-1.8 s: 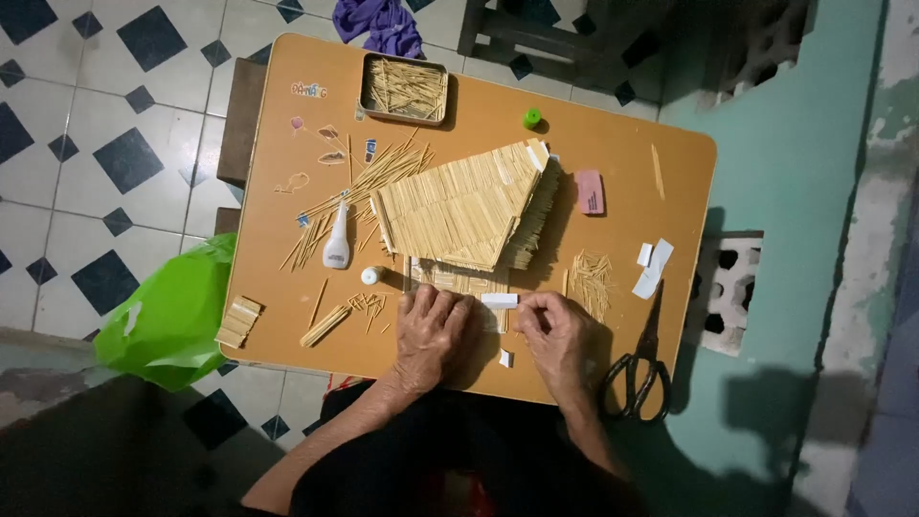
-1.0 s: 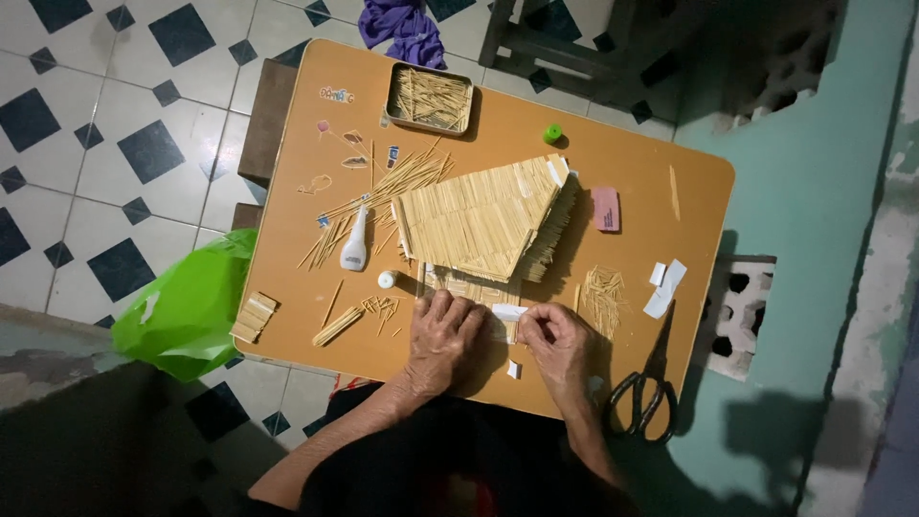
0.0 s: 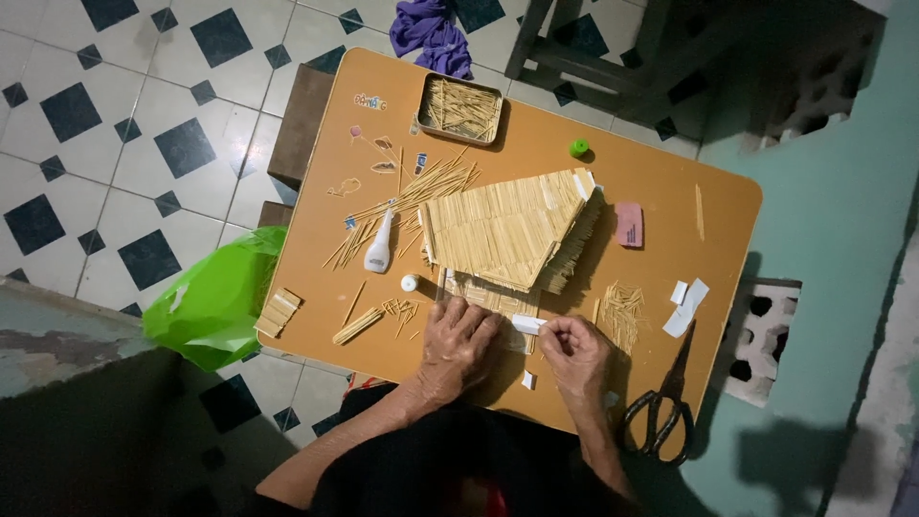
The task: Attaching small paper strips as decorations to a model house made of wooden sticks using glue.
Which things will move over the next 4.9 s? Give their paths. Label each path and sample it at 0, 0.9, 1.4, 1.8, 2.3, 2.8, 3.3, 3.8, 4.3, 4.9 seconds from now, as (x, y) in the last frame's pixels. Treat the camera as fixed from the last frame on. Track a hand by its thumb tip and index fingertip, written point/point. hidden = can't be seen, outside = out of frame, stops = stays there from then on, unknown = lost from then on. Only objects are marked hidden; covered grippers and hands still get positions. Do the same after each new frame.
folded white paper strip with wooden end: (528, 325) (524, 350) (520, 342) (519, 342) (514, 330) (512, 324) (518, 330) stops
left hand: (498, 328)/(498, 321) (488, 354)/(514, 343) (485, 352)/(497, 353) (497, 364)/(492, 356) (489, 349)/(485, 346) (480, 341)/(484, 337) (485, 333)/(494, 339) (490, 337)/(490, 348) stops
right hand: (544, 332)/(546, 333) (552, 354)/(553, 361) (545, 345)/(549, 351) (543, 339)/(547, 348) (539, 335)/(538, 341) (531, 333)/(535, 339) (533, 334)/(542, 338) (537, 334)/(542, 335) (555, 356)/(553, 357) (522, 356)/(525, 358)

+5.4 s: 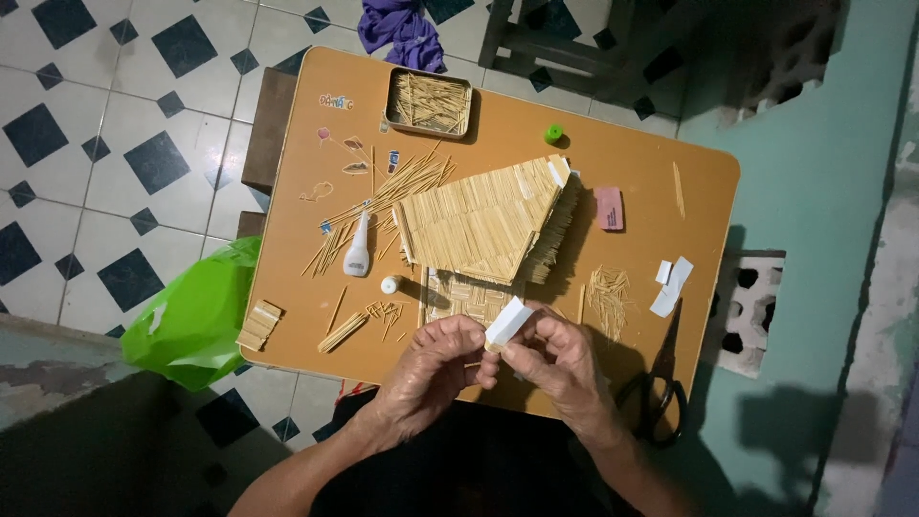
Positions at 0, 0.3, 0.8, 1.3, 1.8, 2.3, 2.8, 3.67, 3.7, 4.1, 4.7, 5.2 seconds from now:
right hand: (506, 351)/(504, 343) (503, 351)/(500, 336) (507, 354)/(503, 337) (514, 349)/(504, 336) (508, 344)/(502, 338) (505, 337)/(502, 331) (528, 333)/(515, 326) (526, 328)/(521, 325) (526, 328)/(522, 325) (555, 340)/(563, 309) (510, 341)/(492, 325) (516, 346)/(491, 330)

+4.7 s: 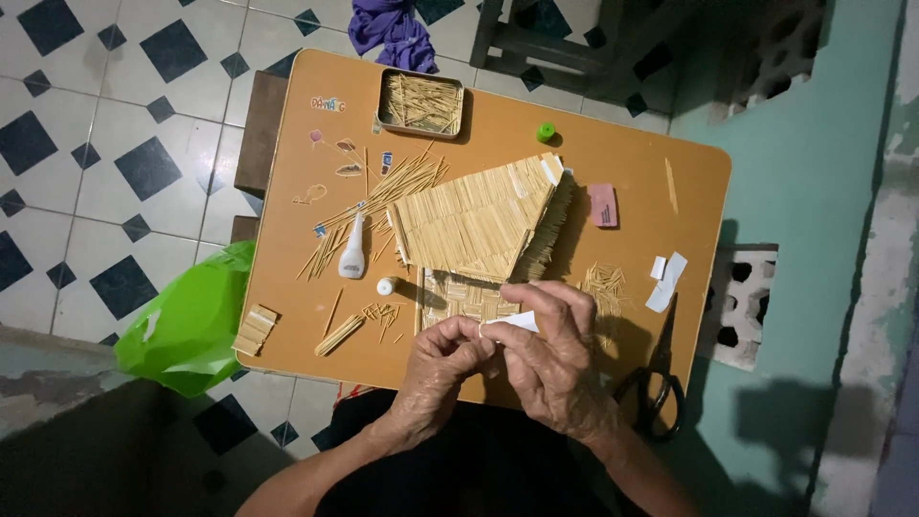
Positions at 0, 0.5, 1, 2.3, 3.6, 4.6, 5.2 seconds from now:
right hand: (507, 340)/(489, 324) (513, 344)/(488, 329) (508, 348)/(494, 326) (508, 345)/(490, 334) (528, 340)/(528, 314) (510, 342)/(506, 333) (544, 336)/(546, 301)

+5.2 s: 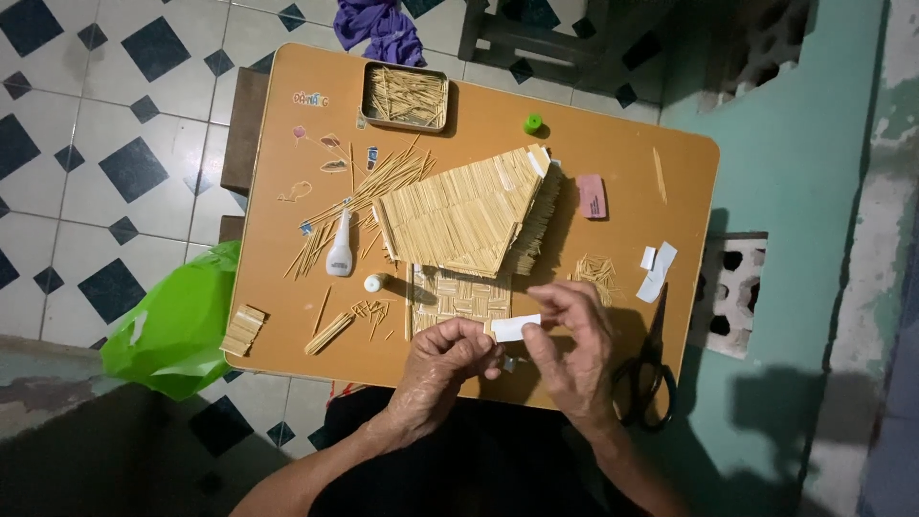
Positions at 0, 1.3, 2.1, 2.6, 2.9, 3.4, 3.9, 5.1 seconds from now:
left hand: (488, 340)/(492, 342) (498, 347)/(491, 349) (492, 347)/(489, 343) (495, 347)/(487, 348) (481, 345)/(486, 342) (490, 347)/(484, 348) (468, 349)/(480, 346) (486, 356)/(488, 354)
right hand: (532, 330)/(535, 295) (520, 334)/(527, 313) (517, 332)/(523, 313) (519, 335)/(524, 315) (520, 336)/(525, 315) (515, 342)/(522, 320) (520, 339)/(525, 319) (504, 354)/(503, 337)

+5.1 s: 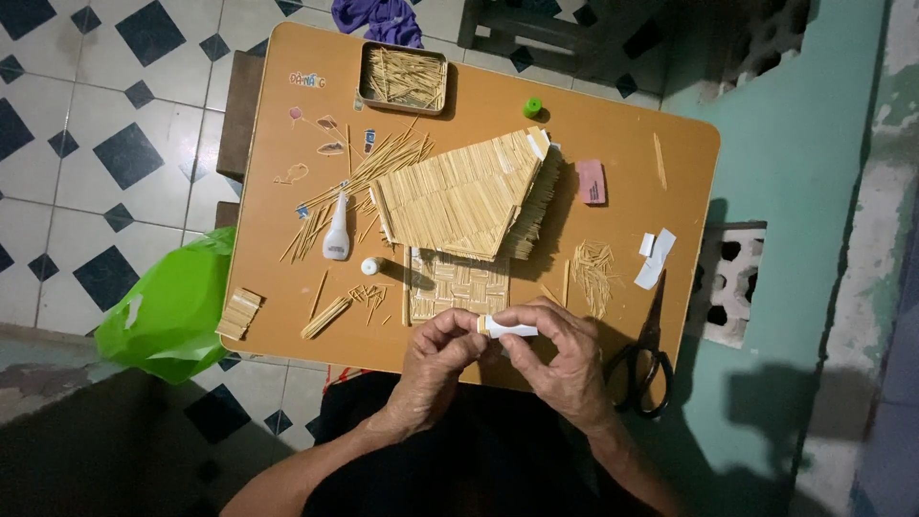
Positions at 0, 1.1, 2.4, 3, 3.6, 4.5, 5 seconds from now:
folded white paper strip with wooden end: (508, 327) (509, 328) (503, 328) (520, 315) (546, 327) (543, 291) (543, 285)
left hand: (483, 339)/(485, 337) (482, 343)/(481, 342) (485, 338)/(481, 344) (464, 323)/(479, 335) (483, 340)/(495, 339) (445, 363)/(461, 363) (446, 363)/(463, 364)
right hand: (501, 335)/(500, 318) (503, 335)/(501, 323) (520, 332)/(514, 317) (546, 324)/(544, 304) (572, 330)/(577, 308) (568, 295)/(571, 276) (565, 288)/(567, 270)

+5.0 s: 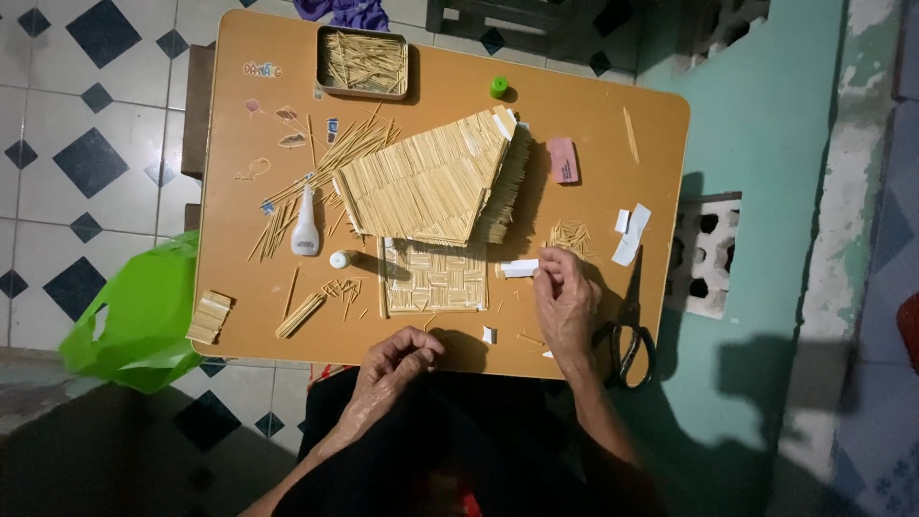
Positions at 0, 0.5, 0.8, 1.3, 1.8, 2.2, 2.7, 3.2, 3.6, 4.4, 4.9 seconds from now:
short thin wooden stick: (431, 320) (431, 320) (431, 320) (431, 320) (430, 321) (430, 322) (429, 323) (438, 331) (437, 330) (444, 334) (446, 330)
left hand: (424, 352)/(441, 352) (424, 356)/(439, 356) (410, 362)/(425, 364) (378, 366)/(390, 372) (376, 368)/(387, 366) (374, 369)/(386, 368) (406, 347)/(422, 339) (427, 344)/(432, 345) (430, 340)/(430, 342) (452, 345)/(445, 343) (451, 342)/(445, 340)
right hand: (542, 270)/(543, 251) (556, 266)/(552, 258) (591, 289)/(590, 279) (438, 299)/(435, 297) (420, 303)/(424, 303) (427, 301)/(429, 315) (446, 322)/(443, 322) (453, 328)/(449, 332) (449, 331)/(446, 329) (441, 326)/(447, 334) (451, 331)/(453, 334)

